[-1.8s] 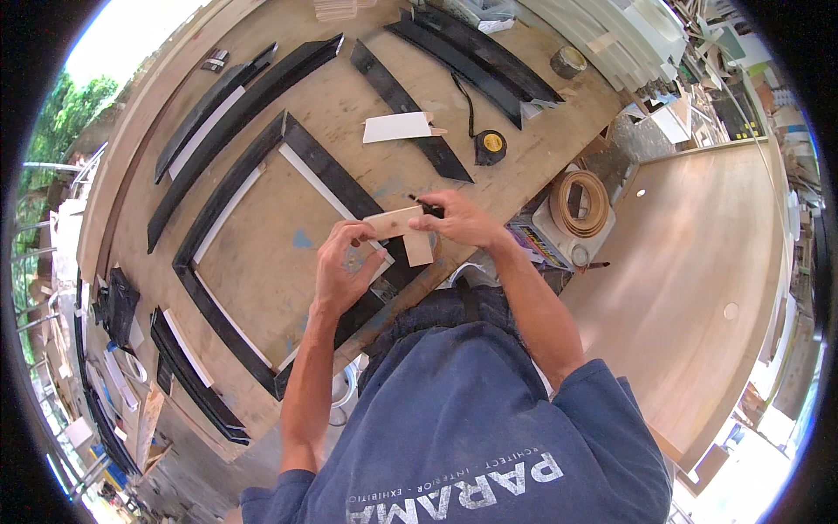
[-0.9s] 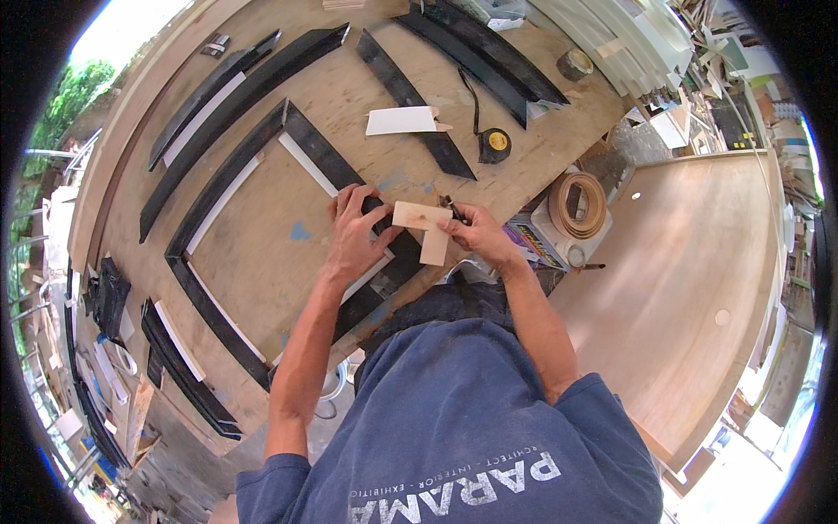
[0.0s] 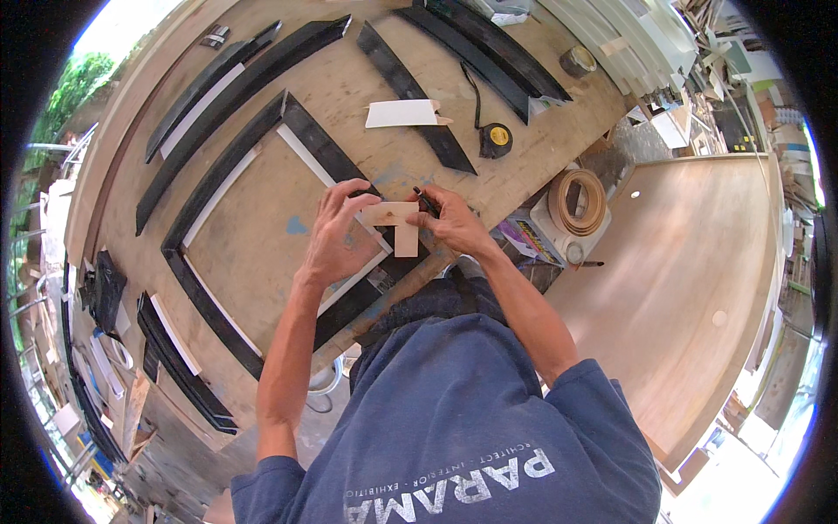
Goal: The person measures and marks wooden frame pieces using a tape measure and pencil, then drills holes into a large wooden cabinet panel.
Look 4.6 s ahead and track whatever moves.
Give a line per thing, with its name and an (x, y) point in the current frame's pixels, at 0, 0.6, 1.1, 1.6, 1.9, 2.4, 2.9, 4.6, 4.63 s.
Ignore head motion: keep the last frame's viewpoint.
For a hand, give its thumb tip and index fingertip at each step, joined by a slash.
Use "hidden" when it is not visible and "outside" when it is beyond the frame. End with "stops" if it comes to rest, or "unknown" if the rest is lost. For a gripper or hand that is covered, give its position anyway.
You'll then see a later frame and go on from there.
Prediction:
L-shaped wooden template: (399, 220) (400, 220) (397, 222) (400, 221) (398, 222) (445, 193) (428, 207) (423, 201) (419, 204)
black marking pen: (427, 200) (423, 202) (420, 199) (425, 199) (424, 201) (479, 183) (461, 198) (454, 200) (451, 204)
left hand: (373, 234)/(374, 201) (387, 249)/(392, 199) (387, 245)/(385, 201) (390, 246)/(387, 200) (389, 247)/(389, 192) (390, 242)/(393, 194) (386, 233)/(390, 210) (367, 216)/(362, 209) (366, 215)/(362, 207)
right hand: (406, 221)/(407, 202) (404, 221)/(405, 203) (401, 218)/(400, 203) (405, 218)/(403, 202) (407, 216)/(408, 205) (459, 185)/(453, 184) (444, 200)/(442, 198) (440, 202)/(440, 188) (437, 204)/(438, 191)

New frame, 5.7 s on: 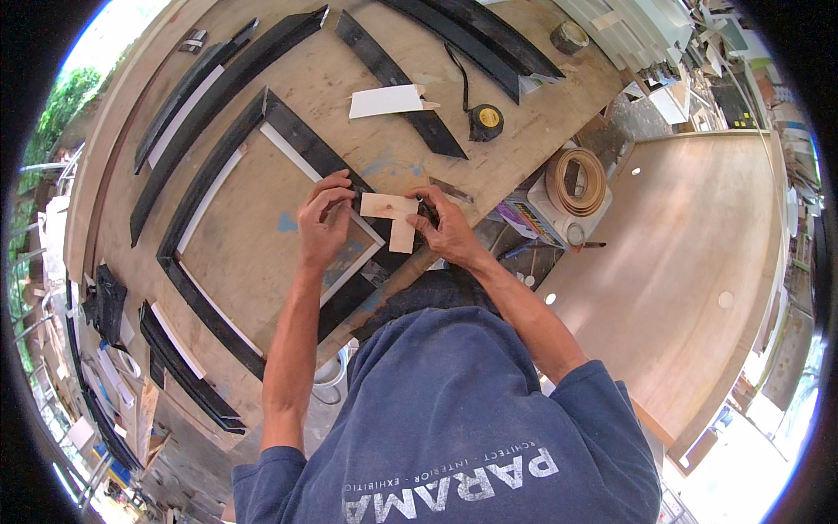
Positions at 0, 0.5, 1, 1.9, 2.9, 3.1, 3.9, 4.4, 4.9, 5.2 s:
L-shaped wooden template: (397, 215) (414, 199) (417, 198) (432, 164) stops
black marking pen: (427, 210) (445, 193) (445, 197) (417, 223) (408, 216) (410, 216) (416, 227) stops
black mitered frame strip with white edge: (348, 296) (317, 326) (312, 329) (346, 297) stops
left hand: (352, 204)/(351, 193) (400, 274)/(381, 241) (404, 265)/(378, 218) (383, 210)/(379, 194) (313, 156)/(314, 154) (264, 158)/(268, 153) (385, 278)/(374, 274) (376, 283)/(375, 268) (327, 331)/(327, 321) (306, 346)/(306, 341)
right hand: (407, 219)/(411, 196) (425, 204)/(421, 197) (431, 205)/(430, 201) (402, 230)/(410, 207) (393, 231)/(405, 216) (397, 230)/(402, 208) (390, 241)/(411, 215) stops

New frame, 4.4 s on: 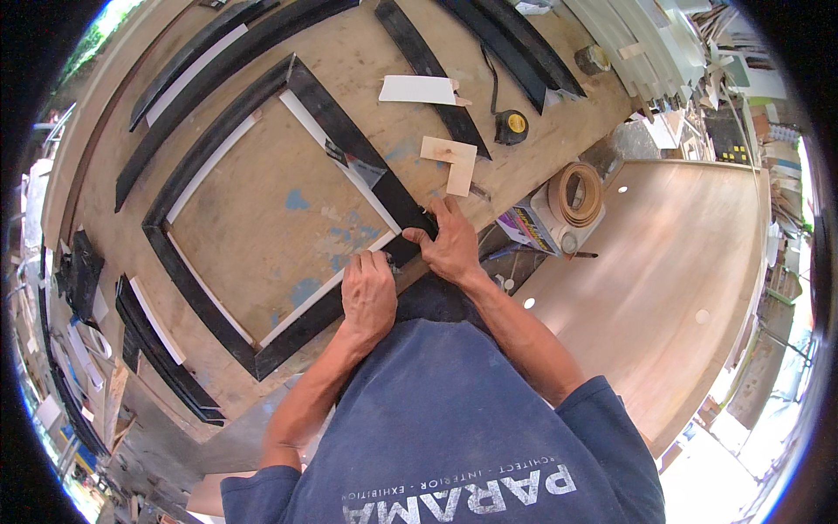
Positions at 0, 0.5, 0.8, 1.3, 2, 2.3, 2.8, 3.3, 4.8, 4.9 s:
black marking pen: (429, 219) (430, 217) (428, 218) (427, 217) (435, 223) (447, 220) (448, 219) (454, 228) stops
black mitered frame strip with white edge: (327, 309) (327, 309) (327, 309) (360, 309) (350, 314) (333, 316) (335, 309) (338, 307) (367, 278) (367, 278)
left hand: (380, 273)/(380, 258) (324, 321)/(325, 310) (299, 335)/(301, 329) (408, 273)/(396, 226) (408, 257)/(398, 200) (410, 257)/(400, 203) (411, 261)/(395, 221) (410, 261)/(399, 228) (382, 226)/(412, 196) (385, 229)/(413, 198)
right hand: (406, 231)/(425, 204) (407, 231)/(425, 202) (405, 231)/(424, 203) (409, 235)/(422, 212) (421, 240)/(428, 225) (425, 236)/(430, 229) (428, 236)/(432, 227) (436, 244)/(438, 230) (433, 238)/(438, 231) (432, 238)/(438, 231)

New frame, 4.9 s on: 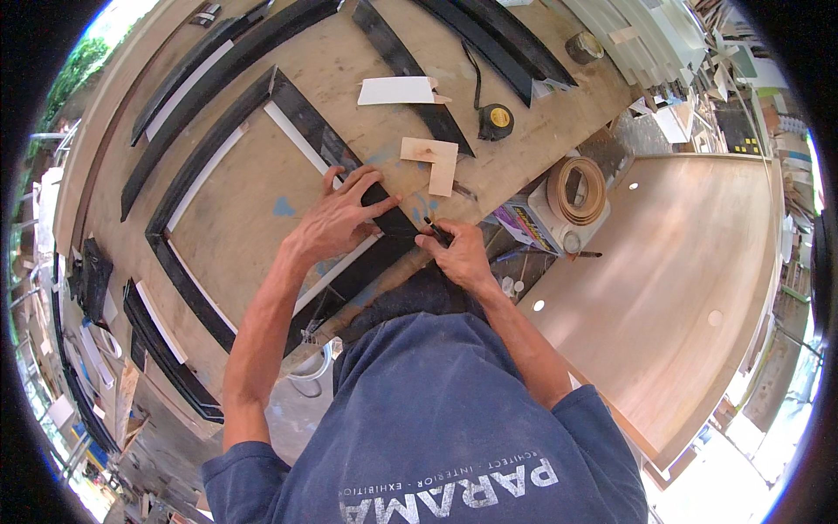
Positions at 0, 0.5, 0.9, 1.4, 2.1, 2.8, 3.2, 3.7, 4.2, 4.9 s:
L-shaped wooden template: (437, 157) (437, 157) (437, 157) (437, 157) (437, 157) (443, 179) (404, 209) (400, 205) stops
black marking pen: (437, 231) (431, 232) (429, 231) (430, 233) (465, 194) (478, 184) (438, 207) (426, 195) (416, 198) (417, 194)
left hand: (372, 232)/(398, 200) (376, 252)/(401, 204) (377, 251)/(402, 204) (380, 260)/(402, 203) (381, 259)/(401, 205) (383, 259)/(370, 156) (384, 263)/(372, 156) (376, 260)/(391, 161) (375, 261)/(394, 163) (373, 262)/(394, 172)
right hand: (420, 240)/(427, 233) (418, 237)/(424, 235) (414, 238)/(422, 238) (414, 240)/(421, 239) (445, 193)/(458, 192) (447, 191)/(462, 169) (410, 218)/(417, 195) (401, 217)/(410, 185) (396, 218)/(401, 182) (396, 217)/(401, 185)

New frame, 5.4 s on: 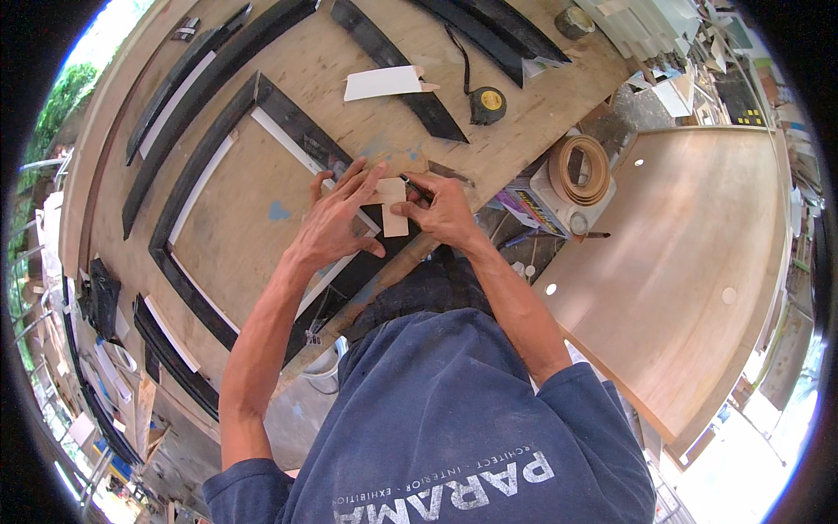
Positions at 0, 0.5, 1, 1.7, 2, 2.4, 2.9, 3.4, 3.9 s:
black marking pen: (415, 187) (418, 190) (419, 190) (416, 193) (414, 195) (475, 178) (435, 210) (412, 209) (417, 206)
left hand: (377, 257)/(384, 166) (379, 261)/(393, 178) (378, 262)/(395, 183) (375, 257)/(395, 205) stops
right hand: (392, 211)/(397, 177) (396, 211)/(398, 180) (396, 211)/(401, 180) (394, 211)/(399, 183) (392, 211)/(396, 179) (446, 188)/(448, 180) (418, 244)/(416, 184) (403, 247)/(392, 184) (406, 244)/(396, 187)

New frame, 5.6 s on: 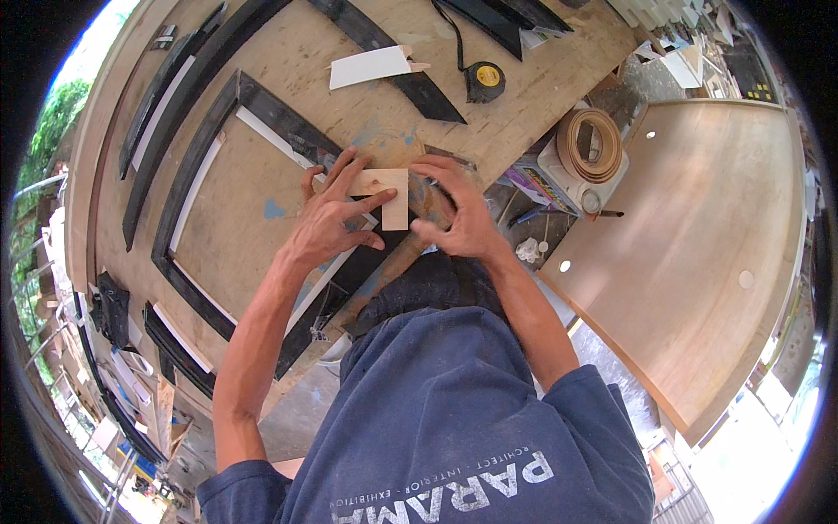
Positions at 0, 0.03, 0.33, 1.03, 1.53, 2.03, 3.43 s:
black marking pen: (441, 190) (460, 188) (475, 204) (429, 203) (432, 201) stops
right hand: (424, 216)/(424, 171) (432, 209)/(435, 170) (451, 212)/(452, 197) (410, 235)/(409, 203) (408, 235)/(411, 203) (412, 238)/(412, 204) (414, 230)/(413, 203)

